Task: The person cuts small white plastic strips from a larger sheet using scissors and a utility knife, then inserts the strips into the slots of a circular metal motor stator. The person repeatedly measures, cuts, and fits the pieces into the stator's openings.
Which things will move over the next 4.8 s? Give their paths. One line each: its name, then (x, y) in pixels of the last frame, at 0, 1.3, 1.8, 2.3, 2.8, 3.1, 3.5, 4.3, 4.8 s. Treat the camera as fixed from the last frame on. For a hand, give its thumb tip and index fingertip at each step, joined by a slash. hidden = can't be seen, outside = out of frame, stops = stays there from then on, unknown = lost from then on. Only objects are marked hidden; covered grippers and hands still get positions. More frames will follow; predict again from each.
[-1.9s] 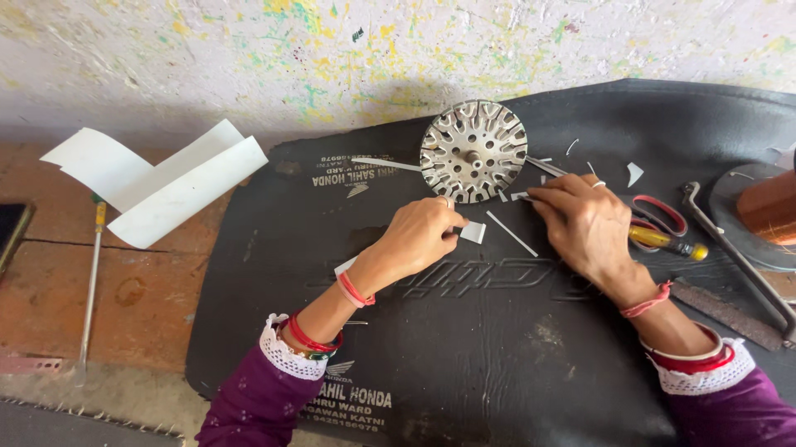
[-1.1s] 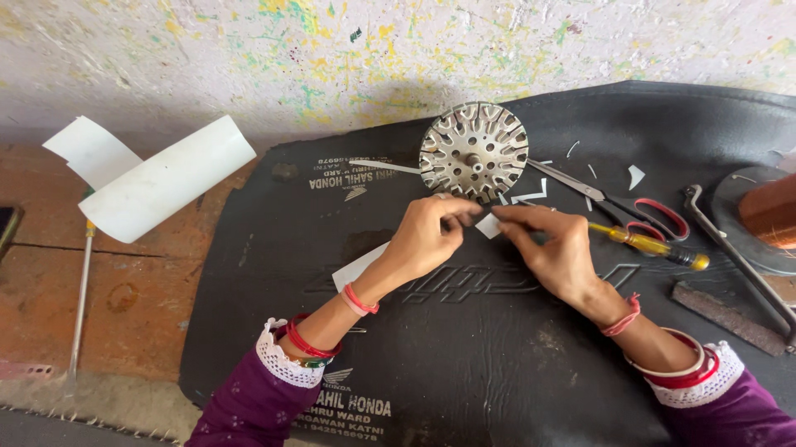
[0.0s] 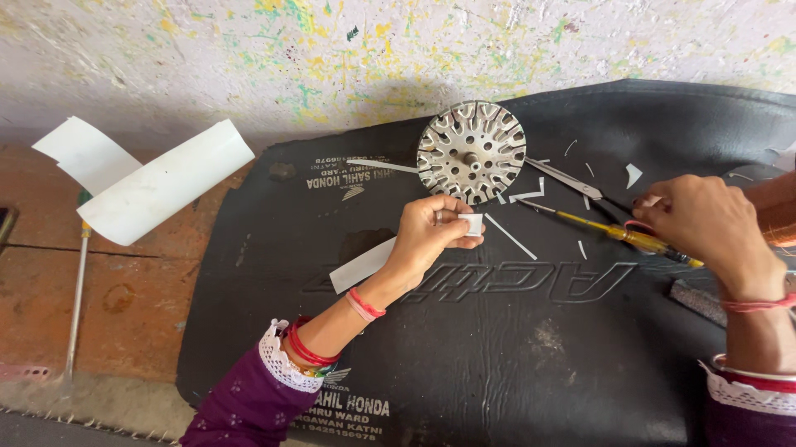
small white plastic piece: (471, 225) (496, 236) (502, 240) (496, 231) (497, 233) (499, 237) (504, 230) (497, 233) (495, 233)
left hand: (465, 223)/(472, 215) (490, 245)/(493, 217) (494, 247)/(501, 233) (491, 244)/(491, 235) (496, 246)/(494, 240) (496, 250)/(499, 235) (494, 243)/(495, 230) (495, 245)/(492, 240) (494, 244)/(489, 240)
right hand: (638, 210)/(647, 207) (510, 236)/(508, 225) (509, 241)/(510, 227) (509, 246)/(503, 225) (511, 244)/(506, 236) (514, 242)/(508, 236) (517, 238)/(514, 232) (510, 243)/(504, 235) (510, 243)/(506, 228)

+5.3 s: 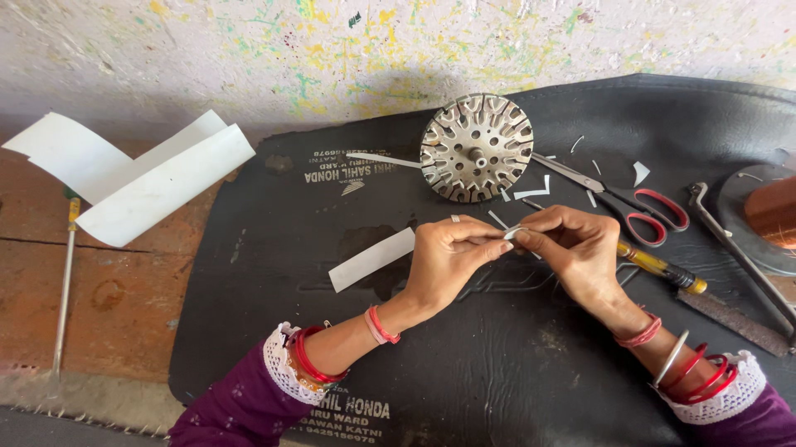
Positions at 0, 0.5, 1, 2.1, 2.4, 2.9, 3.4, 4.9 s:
small white plastic piece: (511, 233) (509, 235) (509, 233) (541, 132) (527, 141) (534, 141) (535, 142) (541, 131)
round metal motor stator: (476, 148) (476, 148) (476, 148) (483, 164) (478, 165) (481, 171) (481, 173) (448, 145)
left hand: (503, 247)/(504, 235) (500, 243)/(503, 237) (501, 243)/(502, 235) (512, 103)/(496, 119) (527, 113)/(515, 120) (528, 116)/(515, 139) (524, 117)/(513, 139) (455, 50)/(451, 48)
right hand: (519, 236)/(518, 231) (518, 246)/(521, 245) (521, 243)/(525, 242) (555, 140)/(557, 133) (538, 153)/(543, 146) (542, 149)/(550, 154) (535, 152)/(544, 155) (533, 149)/(559, 133)

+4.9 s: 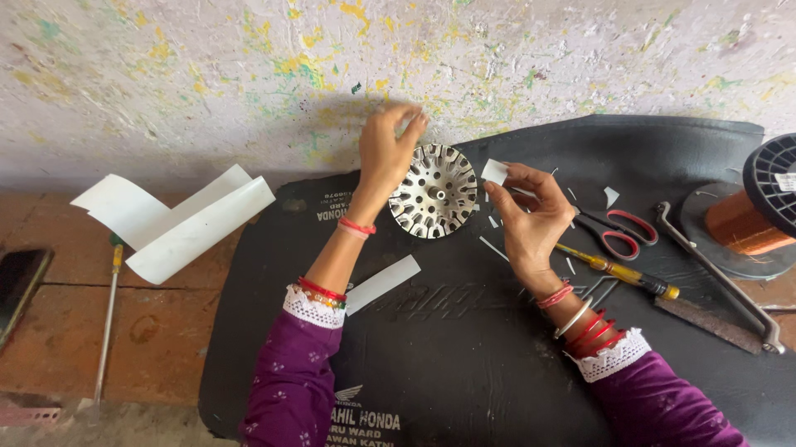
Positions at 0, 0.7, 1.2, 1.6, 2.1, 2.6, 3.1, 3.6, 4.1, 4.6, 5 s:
small white plastic piece: (495, 171) (479, 222) (466, 214) (463, 208) (435, 190) (443, 194) (450, 198) (450, 200) (457, 208) (462, 219) (458, 219)
red and black scissors: (582, 216) (582, 216) (571, 214) (545, 214) (479, 235) (473, 239) (478, 246) (478, 246) (478, 246) (480, 241) (481, 241)
left hand: (424, 114)/(421, 112) (475, 220)/(487, 217) (463, 213)/(471, 201) (460, 208)/(462, 196) (434, 192)/(432, 181) (440, 197)/(440, 186) (447, 199)/(447, 190) (447, 199)/(447, 193) (452, 208)/(452, 202) (458, 216)/(459, 208) (457, 215)/(459, 206)
right hand: (491, 185)/(509, 172) (539, 205)/(552, 192) (596, 242)/(607, 218) (569, 241)/(565, 231) (470, 270)/(478, 254) (461, 287)/(483, 266) (464, 299)/(500, 286) (463, 295)/(501, 288) (462, 294)/(501, 289) (464, 295)/(503, 288) (465, 288)/(493, 283)

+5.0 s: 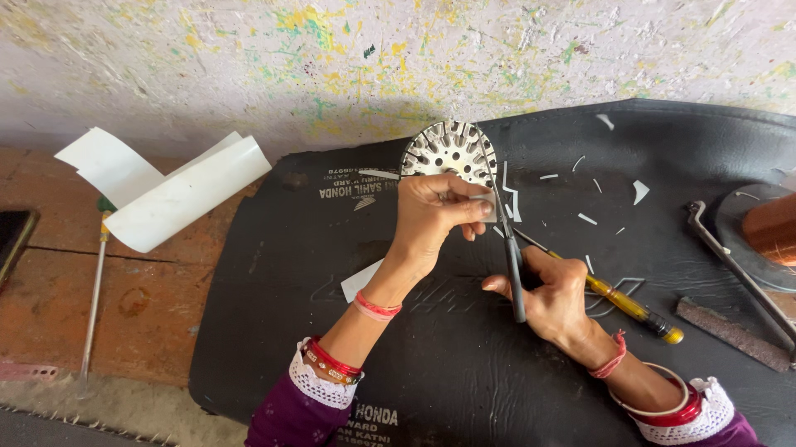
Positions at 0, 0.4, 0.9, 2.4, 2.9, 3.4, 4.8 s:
small white plastic piece: (485, 207) (490, 196) (505, 211) (533, 224) (523, 225) stops
red and black scissors: (507, 232) (570, 169) (567, 193) stops
left hand: (484, 202)/(487, 193) (476, 194)/(486, 179) (496, 206)/(495, 204) (520, 235)/(524, 226) (518, 228)/(517, 222) stops
right hand: (485, 283)/(516, 279) (569, 208)/(604, 189) (569, 207)/(584, 195) (545, 229)/(545, 223) (537, 236)/(532, 220) (535, 240)/(534, 220) (533, 231)/(522, 225)

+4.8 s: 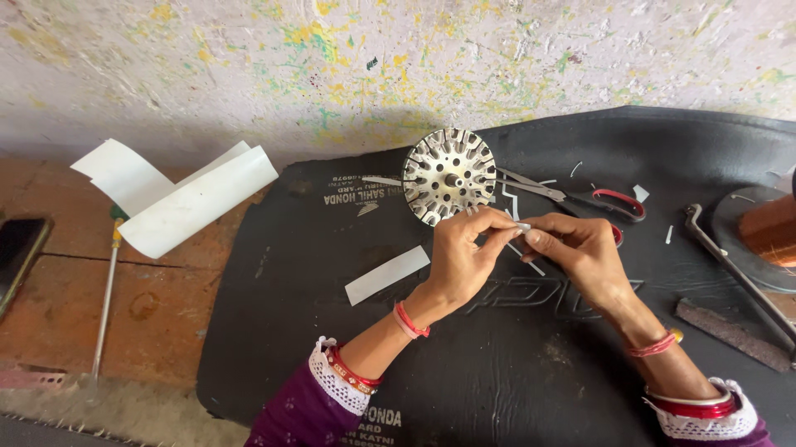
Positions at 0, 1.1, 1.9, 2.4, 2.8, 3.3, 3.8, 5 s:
small white plastic piece: (522, 227) (524, 223) (508, 163) (503, 158) (510, 155) (511, 157) (511, 169) (506, 173)
round metal motor stator: (449, 176) (449, 176) (469, 194) stops
left hand: (516, 228)/(513, 226) (428, 96)/(429, 101) (491, 149)/(501, 149) (493, 148)/(501, 144) (498, 154)/(509, 146) (501, 157)/(511, 148) (497, 159)/(509, 153) (492, 166)/(501, 163)
right hand: (531, 234)/(521, 228) (536, 230)/(533, 214) (520, 169)/(519, 160) (513, 164)/(515, 156) (515, 162)/(516, 159) (516, 163)/(518, 163) (504, 181)/(523, 172) (497, 190)/(515, 162)

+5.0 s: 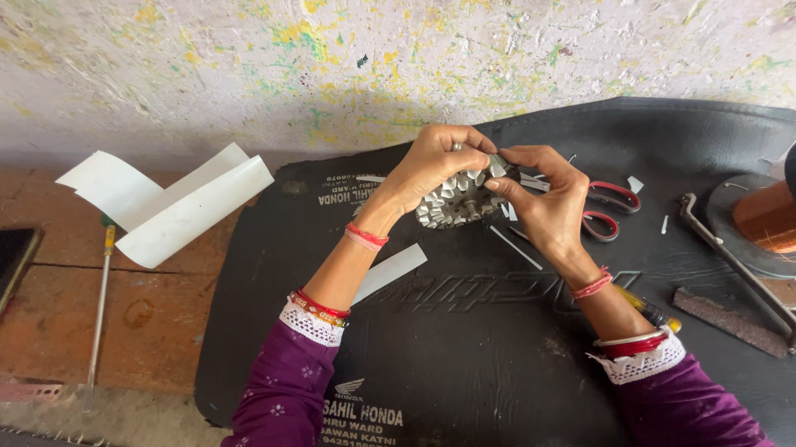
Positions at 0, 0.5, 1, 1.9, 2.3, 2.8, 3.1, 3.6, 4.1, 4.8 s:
red and black scissors: (592, 204) (592, 204) (592, 204) (592, 204) (592, 204) (592, 204) (592, 204) (592, 204) (592, 204) (563, 192)
round metal motor stator: (461, 192) (463, 191) (463, 191) (467, 188) (469, 187) (466, 176) (462, 175) stops
long white plastic strip: (388, 272) (388, 272) (388, 272) (388, 272) (388, 272) (388, 272) (388, 272) (388, 272) (388, 272) (460, 244)
left hand: (484, 161)/(492, 158) (483, 157)/(490, 157) (479, 144)/(490, 147) (489, 184)/(490, 149) (478, 198)/(495, 146) (429, 177)/(462, 130) (435, 171)/(454, 125) (435, 125)/(447, 118) (387, 211)/(385, 205) (451, 243)/(459, 241)
right hand: (488, 184)/(505, 156) (495, 179)/(507, 153) (508, 177)/(509, 151) (506, 179)/(510, 151) (497, 182)/(501, 154) (505, 181)/(514, 138) (507, 178)/(518, 134) (525, 173)/(524, 135) (525, 166)/(528, 150) (580, 231)/(592, 198)

